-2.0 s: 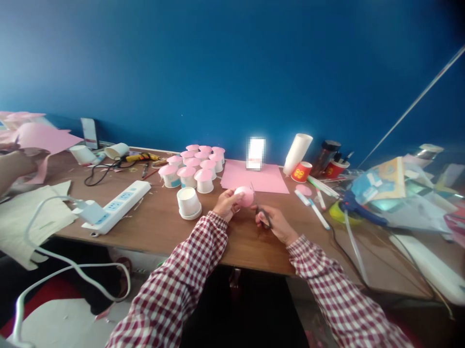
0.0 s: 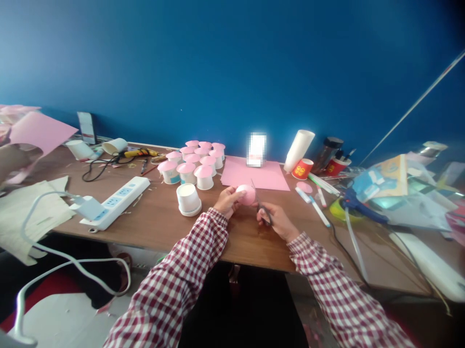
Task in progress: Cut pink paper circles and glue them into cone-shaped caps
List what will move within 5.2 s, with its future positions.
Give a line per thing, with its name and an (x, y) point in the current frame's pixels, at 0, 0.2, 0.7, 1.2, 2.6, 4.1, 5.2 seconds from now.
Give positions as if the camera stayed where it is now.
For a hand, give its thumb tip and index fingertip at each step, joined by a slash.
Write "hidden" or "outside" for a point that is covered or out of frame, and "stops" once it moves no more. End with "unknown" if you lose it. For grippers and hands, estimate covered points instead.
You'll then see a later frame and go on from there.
black-handled scissors: (262, 208) (262, 207) (271, 205) (271, 205) (260, 204) stops

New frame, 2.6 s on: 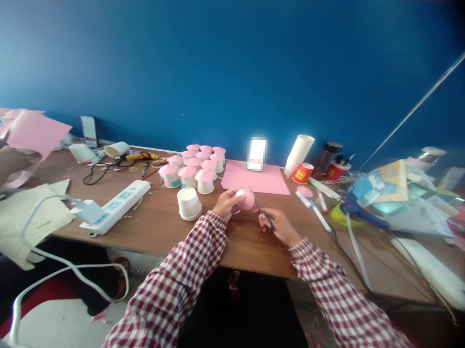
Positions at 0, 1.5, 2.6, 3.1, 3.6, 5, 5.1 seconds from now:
pink paper circle: (246, 199) (241, 201) stops
pink paper circle: (305, 191) (305, 191) (305, 191) (305, 191) (305, 191) (301, 180) (301, 179)
left hand: (247, 195)/(244, 190) (245, 196)/(241, 188) (241, 196)/(240, 187) (233, 190)/(232, 186) (232, 194)/(233, 190) (239, 194)/(239, 188) (246, 195)/(246, 189)
right hand: (259, 214)/(255, 214) (258, 217)/(255, 217) (258, 217)/(256, 214) (268, 216)/(275, 209) (271, 219)/(274, 211) unknown

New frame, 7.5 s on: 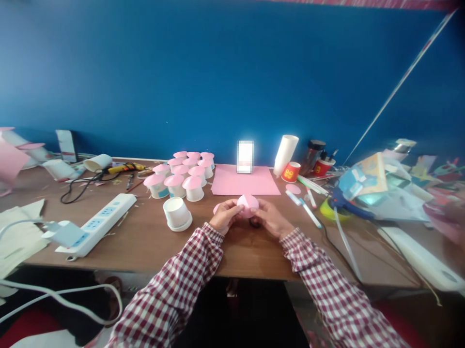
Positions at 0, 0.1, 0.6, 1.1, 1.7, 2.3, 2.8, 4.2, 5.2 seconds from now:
black-handled scissors: (254, 221) (254, 221) (254, 221) (254, 221) (254, 221) (252, 211) (270, 192) (256, 210) (256, 211)
pink paper circle: (248, 205) (248, 205) (248, 205) (246, 207) (245, 210) (228, 195) (227, 196) (236, 207) (237, 208)
left hand: (244, 206)/(244, 206) (245, 206)/(244, 206) (245, 209)/(244, 207) (245, 207)/(244, 208) (243, 205)/(242, 208) (221, 192)/(222, 192) (221, 192)/(221, 190) (241, 204)/(241, 204) (242, 206)/(242, 205)
right hand: (251, 209)/(248, 205) (251, 209)/(247, 205) (251, 210)/(249, 210) (251, 210)/(253, 210) (252, 206)/(252, 210) (258, 216)/(262, 218) (270, 195)/(267, 197) (257, 224)/(259, 217) (258, 224)/(257, 216)

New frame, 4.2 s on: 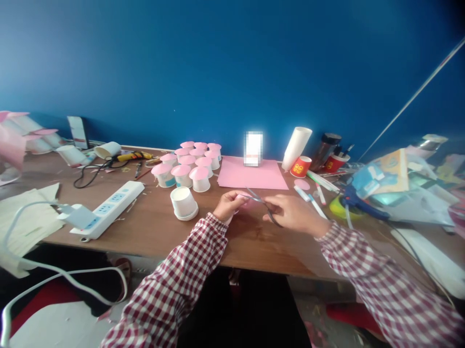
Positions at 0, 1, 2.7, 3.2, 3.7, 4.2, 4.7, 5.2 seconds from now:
black-handled scissors: (264, 204) (264, 205) (264, 203) (264, 203) (264, 203) (265, 204) (276, 195) (274, 200)
right hand: (265, 218)/(267, 210) (266, 217)/(264, 210) (266, 216)/(270, 212) (266, 214)/(272, 212) (267, 213)/(272, 211) (267, 213)/(272, 212) (275, 204)/(278, 195) (279, 211)/(282, 203)

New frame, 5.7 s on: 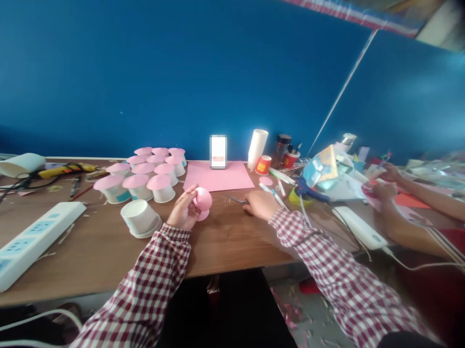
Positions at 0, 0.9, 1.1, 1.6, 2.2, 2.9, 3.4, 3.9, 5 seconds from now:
pink paper circle: (203, 214) (198, 215) (200, 216) (198, 217) (201, 219) (199, 222) (209, 217) (214, 213) (232, 185)
pink paper circle: (203, 199) (198, 210) (200, 211) (202, 215) (200, 215) (198, 216) (208, 211) (214, 208) (232, 184)
left hand: (197, 191)/(197, 185) (198, 211)/(192, 199) (200, 215)/(194, 201) (204, 224)/(196, 203) (204, 228)/(201, 207) (203, 218)/(198, 201) (212, 209)/(205, 196) (214, 202)/(211, 195) (217, 202)/(216, 197)
right hand: (245, 207)/(247, 205) (203, 222)/(205, 204) (203, 224)/(205, 205) (204, 228)/(204, 204) (203, 229)/(203, 204) (207, 222)/(202, 204) (213, 211)/(211, 194) (216, 206)/(215, 192) (230, 185)/(227, 177)

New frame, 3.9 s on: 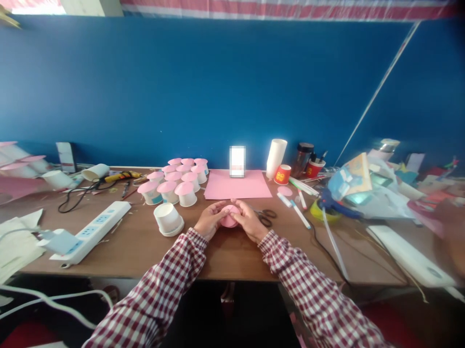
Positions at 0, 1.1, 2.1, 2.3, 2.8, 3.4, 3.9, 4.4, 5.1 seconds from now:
pink paper circle: (230, 219) (248, 194) (258, 188) stops
pink paper circle: (230, 215) (249, 193) (258, 188) stops
stack of white paper cups: (169, 219) (169, 219) (169, 219) (169, 219) (171, 216) (232, 207) stops
left hand: (229, 209)/(226, 202) (231, 210)/(231, 204) (228, 211)/(232, 209) (216, 222)/(214, 208) (179, 217)/(158, 208) (220, 220)/(205, 201) (225, 209)/(229, 207) (224, 211)/(228, 209) (224, 214)/(227, 212)
right hand: (231, 213)/(230, 199) (246, 193)/(242, 185) (229, 213)/(223, 202) (228, 220)/(223, 207) (243, 237)/(239, 217) (238, 202)/(241, 192) (242, 201)/(243, 192) stops

